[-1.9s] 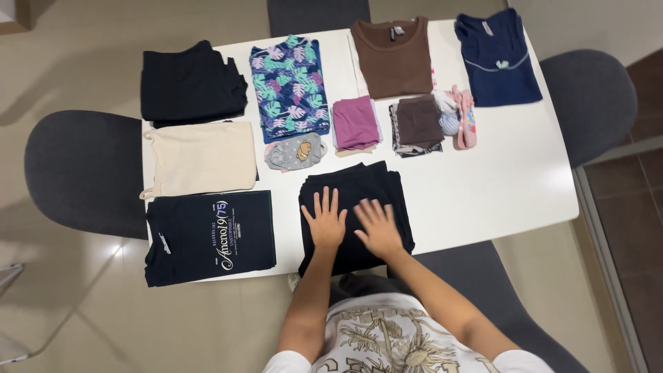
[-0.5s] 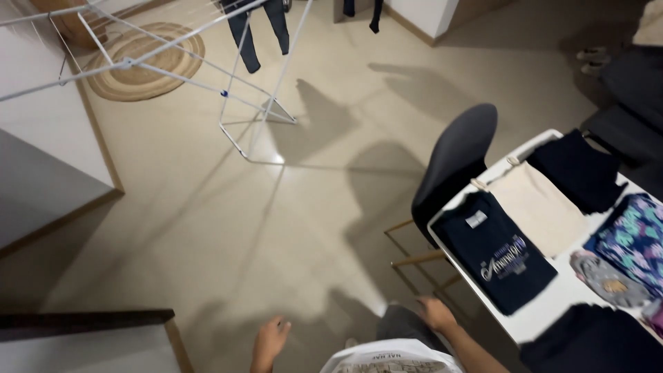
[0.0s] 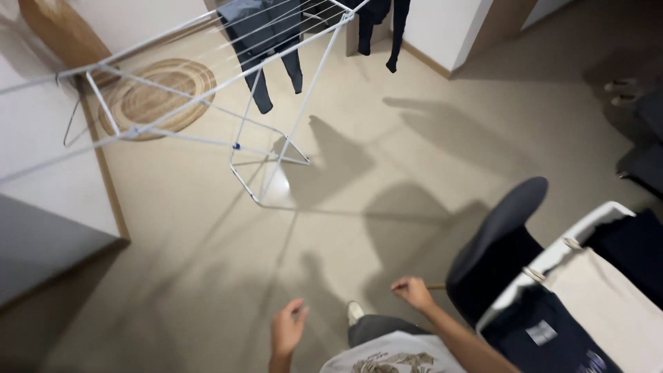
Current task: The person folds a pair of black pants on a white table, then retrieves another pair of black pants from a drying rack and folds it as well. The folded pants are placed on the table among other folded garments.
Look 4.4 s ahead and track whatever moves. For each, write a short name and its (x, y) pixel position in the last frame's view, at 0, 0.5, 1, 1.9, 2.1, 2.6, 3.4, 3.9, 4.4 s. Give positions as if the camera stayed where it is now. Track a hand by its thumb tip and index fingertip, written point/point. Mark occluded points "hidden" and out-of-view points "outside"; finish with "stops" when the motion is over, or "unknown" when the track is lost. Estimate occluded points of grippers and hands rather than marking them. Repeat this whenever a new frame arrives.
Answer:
black pants: (381, 23) (381, 23) (381, 23) (381, 23) (381, 23) (381, 23) outside outside outside
left hand: (310, 305)/(308, 297) (329, 181)/(331, 182) (335, 93)/(340, 93) outside (392, 8)/outside (387, 22)/(388, 18) (388, 14)/(391, 15) (387, 15)/(391, 16) outside
right hand: (391, 288)/(389, 285) (366, 176)/(366, 173) (388, 101)/(387, 102) outside outside outside outside outside outside

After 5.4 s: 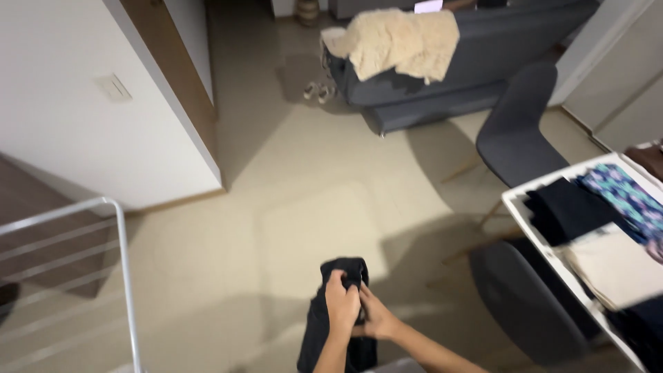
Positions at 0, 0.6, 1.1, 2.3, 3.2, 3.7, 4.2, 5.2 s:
black pants: (334, 316) outside outside outside outside outside outside outside
left hand: (349, 284)/(348, 274) outside outside outside outside outside outside outside
right hand: (342, 325)/(343, 275) outside outside outside outside outside outside outside

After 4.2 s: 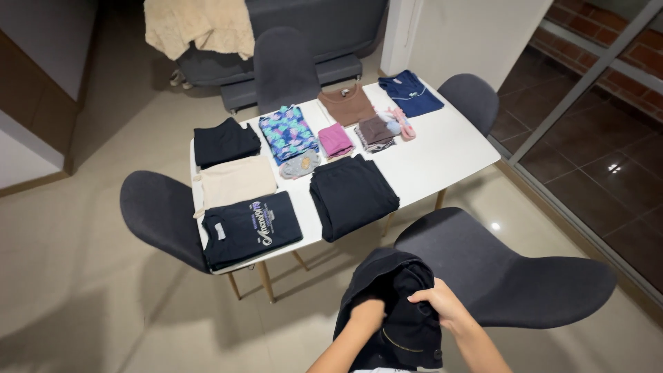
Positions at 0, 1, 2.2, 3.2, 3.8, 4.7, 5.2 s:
black pants: (392, 306) (367, 316) (388, 311) (379, 323) (367, 317) (377, 315) (382, 306)
left hand: (383, 315)/(376, 313) (399, 298)/(392, 302) (382, 324)/(390, 323) (351, 326)/(346, 341) (354, 324)/(352, 335) (365, 331)/(369, 316) (354, 304)/(353, 311)
right hand: (409, 300)/(405, 286) (405, 319)/(390, 295) (434, 300)/(434, 285) (400, 282)/(385, 273) (379, 325)/(391, 318) (381, 310)/(387, 320) (414, 279)/(418, 287)

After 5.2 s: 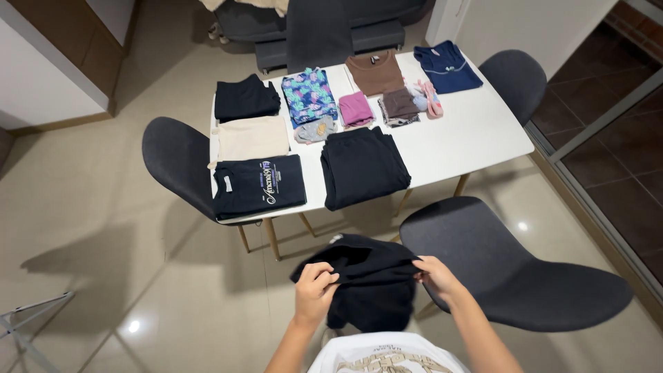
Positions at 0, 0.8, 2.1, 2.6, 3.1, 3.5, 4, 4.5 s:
black pants: (368, 282) (364, 300) (354, 336) (377, 337) (351, 336) (366, 336) (368, 335) (384, 325)
left hand: (338, 275)/(335, 280) (378, 319)/(376, 322) (365, 351)/(369, 338) (376, 335)/(378, 336) (386, 342)/(388, 346) (390, 347)/(391, 353) (377, 350)/(373, 354) (373, 304)/(374, 302)
right hand: (408, 263)/(411, 271) (389, 321)/(388, 317) (383, 350)/(396, 350) (400, 333)/(407, 330) (393, 345)/(400, 338) (398, 336)/(410, 322) (390, 321)/(391, 319) (417, 282)/(416, 294)

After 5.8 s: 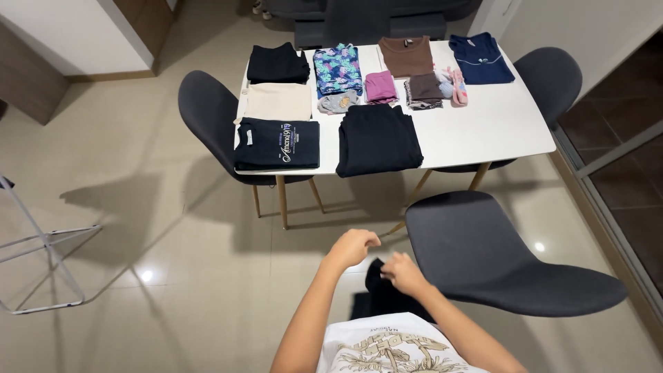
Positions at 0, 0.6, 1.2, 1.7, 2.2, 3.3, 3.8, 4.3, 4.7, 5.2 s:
black pants: (385, 294) (367, 246) (361, 273) (366, 285) (370, 280) (365, 275) (377, 275) (374, 275) (354, 283) (360, 288)
left hand: (367, 244)/(380, 246) (375, 225)/(376, 222) (369, 241)/(370, 239) (381, 261)/(380, 258) (378, 267)/(378, 266) (379, 251)/(373, 248) (381, 256)/(382, 249) (393, 266)/(379, 262) (384, 270)/(371, 270) (395, 278)/(376, 266)
right hand: (383, 272)/(383, 271) (414, 222)/(410, 225) (384, 256)/(386, 247) (395, 260)/(402, 273) (398, 266)/(397, 268) (384, 247)/(388, 250) (403, 238)/(404, 246) (411, 238)/(410, 247) (389, 268)/(392, 257) (387, 255)/(391, 260)

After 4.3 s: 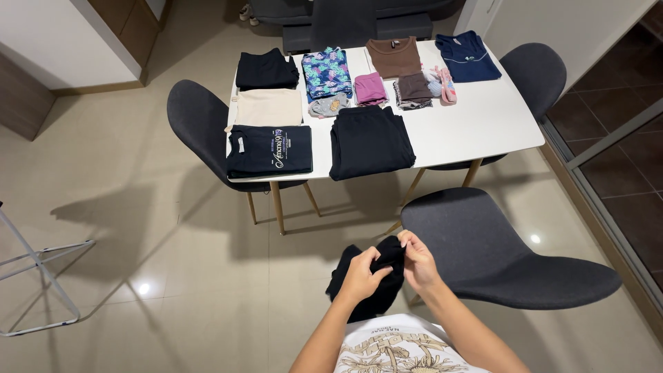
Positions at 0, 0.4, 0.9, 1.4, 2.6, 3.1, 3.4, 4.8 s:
black pants: (371, 278) (351, 286) (358, 291) (378, 275) (376, 274) (394, 266) (399, 267) (386, 261)
left hand: (389, 268)/(375, 264) (381, 272)/(368, 272) (392, 279)/(373, 268) (371, 271)/(365, 253) (385, 248)/(378, 249) (395, 247)/(395, 250) (402, 244)/(398, 249) (380, 244)/(383, 243)
right hand: (406, 238)/(406, 247) (385, 269)/(388, 258) (383, 256)/(387, 261) (394, 233)/(388, 237) (401, 233)/(395, 239) (404, 231)/(401, 234) (399, 235)/(398, 237) (404, 243)/(403, 239)

